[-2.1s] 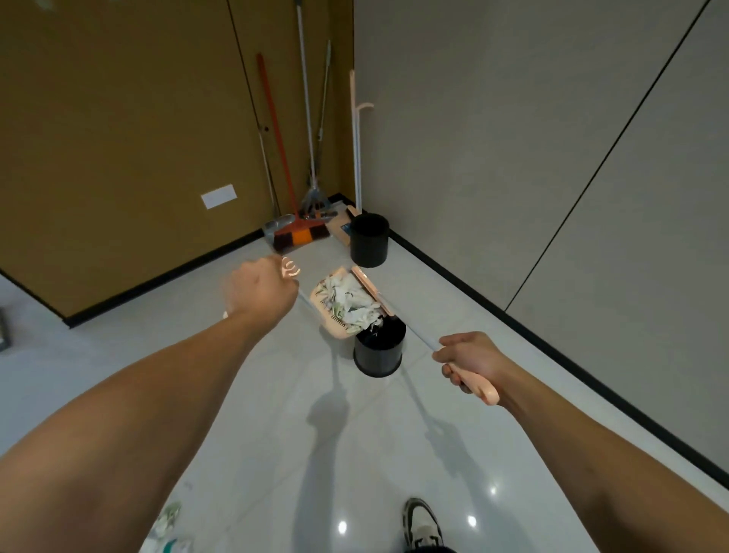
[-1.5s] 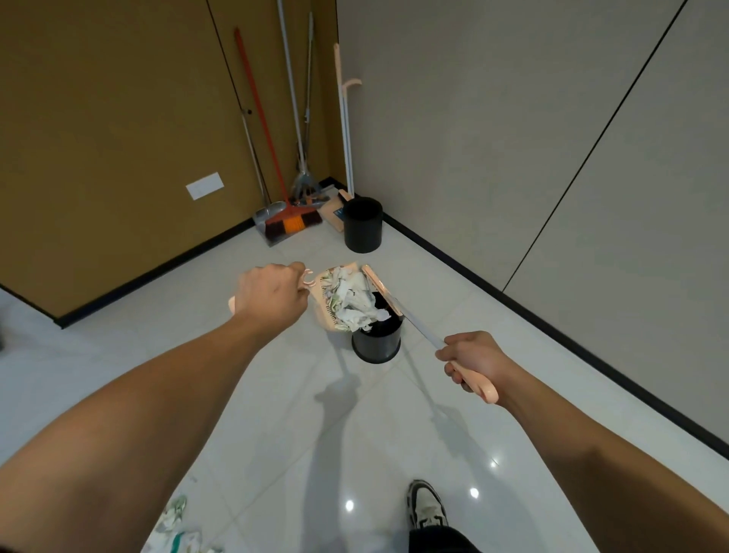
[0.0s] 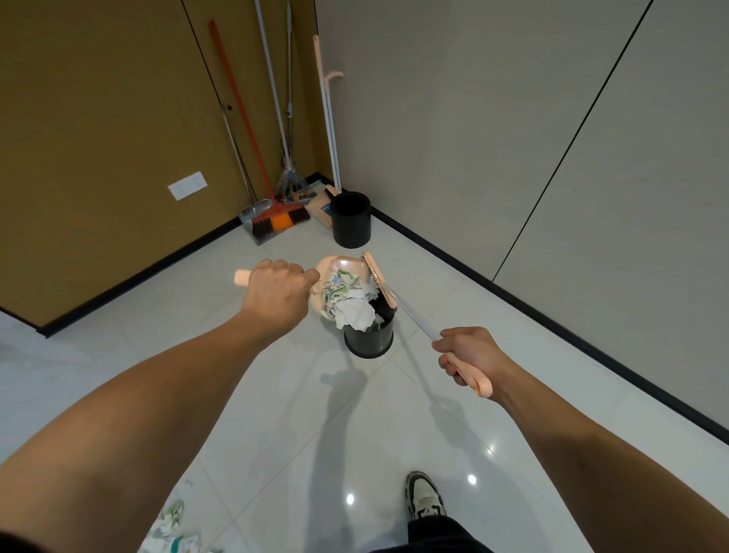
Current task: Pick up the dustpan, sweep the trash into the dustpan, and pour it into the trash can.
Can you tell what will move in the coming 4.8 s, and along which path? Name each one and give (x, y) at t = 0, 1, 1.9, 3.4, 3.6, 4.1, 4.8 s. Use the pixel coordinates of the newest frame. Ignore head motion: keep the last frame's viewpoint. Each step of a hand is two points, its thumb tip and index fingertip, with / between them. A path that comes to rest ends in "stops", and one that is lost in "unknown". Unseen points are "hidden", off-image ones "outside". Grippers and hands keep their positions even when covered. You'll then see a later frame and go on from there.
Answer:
peach long-handled dustpan: (334, 284) (342, 279) (348, 282) (275, 297) (220, 340) (241, 401) (229, 438)
peach broom with white shaft: (412, 315) (415, 318) (416, 318) (360, 318) (322, 335) (312, 332) (262, 358)
bunch of crumpled white paper: (350, 300) (353, 302) (367, 315) stops
left hand: (302, 287)/(307, 285) (305, 291)/(314, 288) (309, 289)/(317, 286) (218, 314)/(216, 310) (178, 347)/(173, 346) (197, 416)/(191, 416) (165, 497)/(161, 502)
right hand: (434, 346)/(440, 336) (439, 352)/(444, 338) (436, 347)/(442, 334) (381, 351)/(388, 336) (347, 365)/(352, 350) (340, 353)/(340, 349) (290, 364)/(288, 360)

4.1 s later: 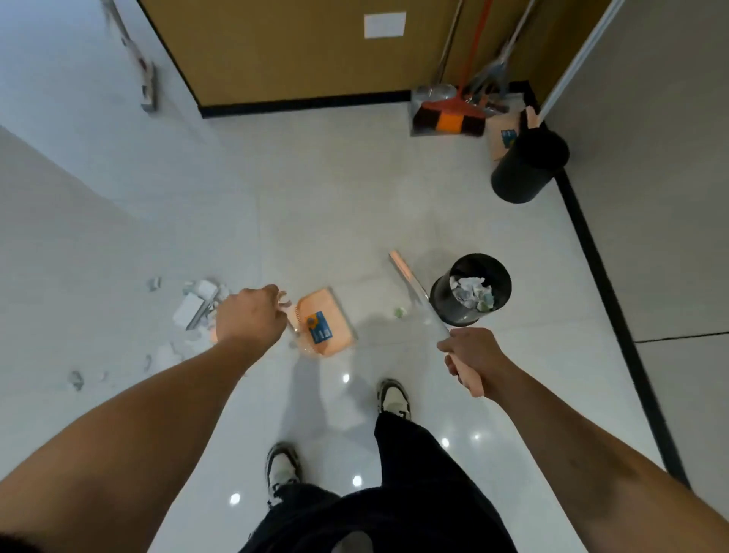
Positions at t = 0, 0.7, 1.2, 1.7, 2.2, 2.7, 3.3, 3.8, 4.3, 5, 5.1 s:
peach long-handled dustpan: (319, 324) (292, 353) (108, 499) outside outside outside outside outside outside outside outside
peach broom with white shaft: (428, 308) (362, 299) (210, 387) outside outside outside outside outside (30, 330) outside outside
pile of wrappers and scraps with a white box: (195, 308) (195, 308) (195, 308) (195, 308) (195, 308) (195, 308) (195, 308) (195, 308) (186, 332) (165, 378) (168, 377)
left hand: (275, 312)/(270, 308) (217, 367)/(213, 370) outside outside outside outside outside outside outside outside outside
right hand: (441, 352)/(446, 351) (385, 326)/(386, 320) (247, 409)/(244, 407) (18, 552)/(26, 547) (21, 511)/(20, 506) outside (43, 383)/(46, 390) (30, 354)/(30, 361) (78, 338)/(71, 343) (1, 386)/outside outside

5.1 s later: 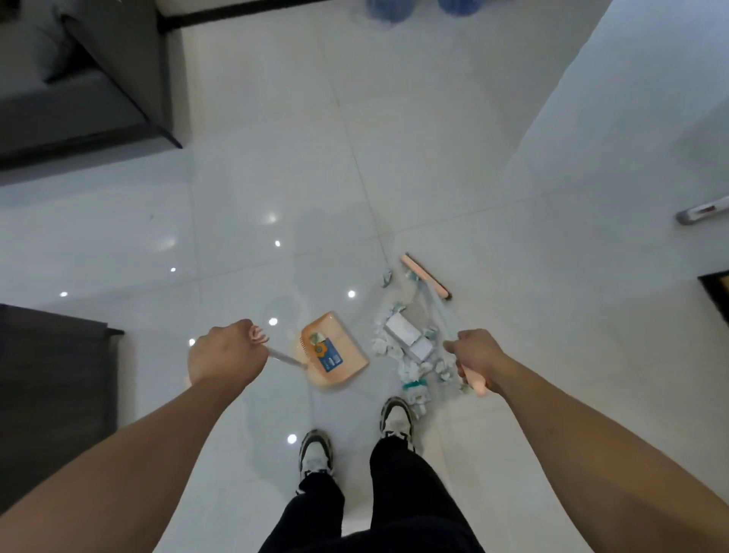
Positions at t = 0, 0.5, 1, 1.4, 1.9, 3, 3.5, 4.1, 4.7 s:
peach long-handled dustpan: (328, 351) (318, 355) (298, 372) (344, 367) (365, 354) (306, 330) (284, 348) (206, 393) (252, 368)
peach broom with white shaft: (442, 315) (414, 349) (405, 399) (476, 423) (444, 449) (392, 366) (393, 348) (314, 470) (412, 414)
pile of wrappers and scraps with a white box: (409, 344) (407, 349) (400, 370) (406, 368) (412, 368) (353, 330) (310, 341) (291, 353) (313, 345)
left hand: (249, 342)/(244, 350) (252, 349)/(248, 353) (233, 345)/(235, 338) (297, 325)/(290, 326) (349, 315)/(345, 312) (283, 272)/(281, 273) (222, 298)/(212, 299) (171, 328)/(166, 334) (198, 318)/(191, 322)
right hand: (448, 349)/(459, 351) (460, 403)/(454, 390) (442, 476)/(444, 447) (464, 478)/(459, 476) (411, 499)/(406, 491) (384, 417)/(380, 421) (413, 399)/(410, 390) outside/(321, 545) (397, 462)/(389, 460)

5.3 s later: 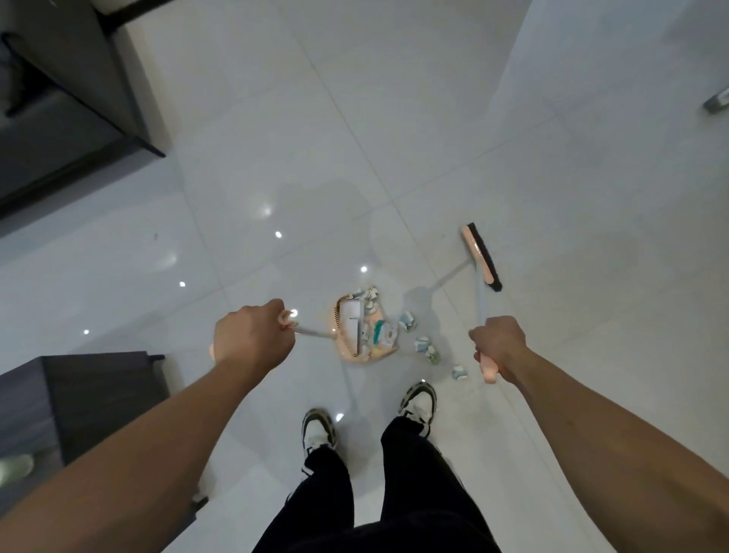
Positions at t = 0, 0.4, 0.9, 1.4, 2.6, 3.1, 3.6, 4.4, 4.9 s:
peach long-handled dustpan: (357, 327) (342, 345) (297, 392) (296, 389) (294, 382) (245, 408) (187, 418) (218, 395) (219, 426)
peach broom with white shaft: (482, 296) (442, 331) (390, 439) (441, 464) (349, 400) (319, 366) (271, 359) (349, 437) (335, 442)
pile of wrappers and scraps with a white box: (363, 324) (350, 339) (305, 389) (304, 388) (299, 378) (249, 401) (190, 411) (223, 392) (227, 423)
left hand: (279, 323)/(272, 327) (277, 324)/(274, 326) (239, 352)/(241, 347) (243, 338)/(244, 342) (239, 336)/(241, 335) (162, 376)/(158, 380) (95, 434)/(88, 441) (156, 347)/(151, 355) (148, 382)/(140, 390)
right hand: (479, 338)/(479, 340) (463, 393)/(460, 392) (410, 533)/(419, 503) (426, 508)/(426, 500) (370, 455)/(383, 436) (338, 413)/(348, 400) (306, 396)/(309, 383) (394, 516)/(393, 494) (336, 488)/(338, 493)

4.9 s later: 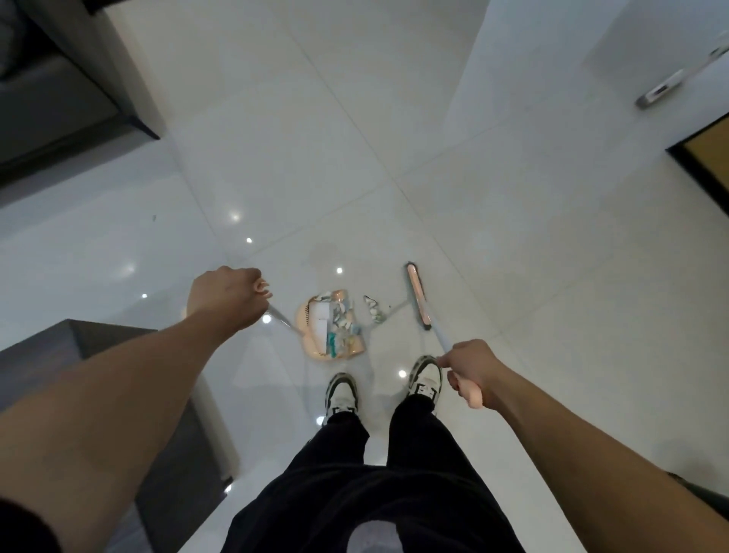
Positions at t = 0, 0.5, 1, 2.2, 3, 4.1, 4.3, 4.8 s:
peach long-handled dustpan: (325, 327) (309, 330) (302, 333) (525, 378) outside outside outside outside
peach broom with white shaft: (435, 327) (382, 317) (359, 346) (631, 406) outside outside outside outside
pile of wrappers and scraps with a white box: (331, 324) (328, 324) (323, 325) (455, 307) outside outside outside outside
left hand: (257, 287)/(249, 296) (260, 295)/(257, 299) (257, 298)/(256, 298) (455, 329)/(442, 337) outside outside outside outside
right hand: (440, 366)/(447, 365) (413, 361)/(420, 339) (395, 390)/(396, 371) (674, 466)/(665, 450) outside outside outside outside

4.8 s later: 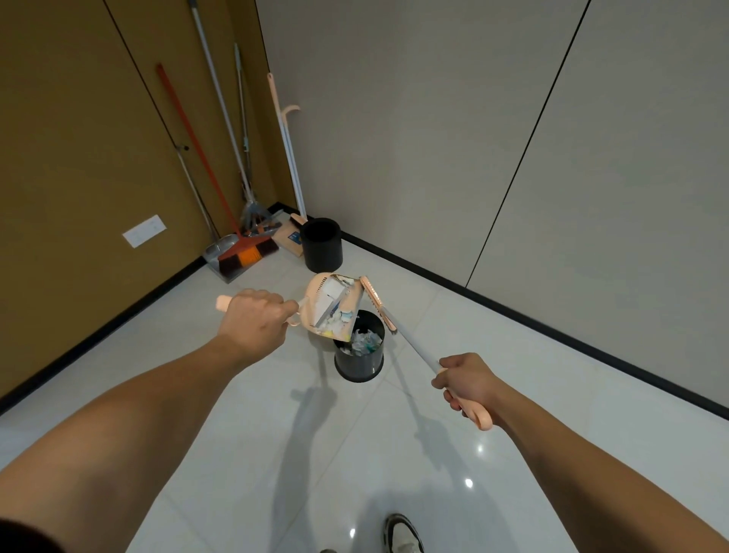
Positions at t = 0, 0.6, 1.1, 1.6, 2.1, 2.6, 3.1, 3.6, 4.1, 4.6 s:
peach long-handled dustpan: (328, 306) (330, 302) (332, 302) (330, 301) (338, 295) (284, 297) (198, 509) outside outside outside
peach broom with white shaft: (410, 341) (419, 345) (419, 346) (419, 349) (423, 347) (377, 335) (239, 420) outside outside outside
pile of wrappers and scraps with a white box: (334, 306) (337, 306) (343, 309) (356, 339) (356, 339) (356, 339) (356, 339) (356, 339) hidden hidden
left hand: (283, 317)/(288, 314) (283, 317)/(292, 312) (281, 315)/(294, 311) (280, 318)/(293, 314) (285, 316)/(297, 310) (207, 335)/(216, 332) (136, 505)/(124, 510) outside outside outside
right hand: (438, 386)/(441, 374) (446, 387)/(448, 372) (446, 390)/(446, 375) (447, 396)/(456, 384) (449, 394)/(454, 387) (399, 370)/(399, 361) (255, 412)/(254, 421) outside outside outside

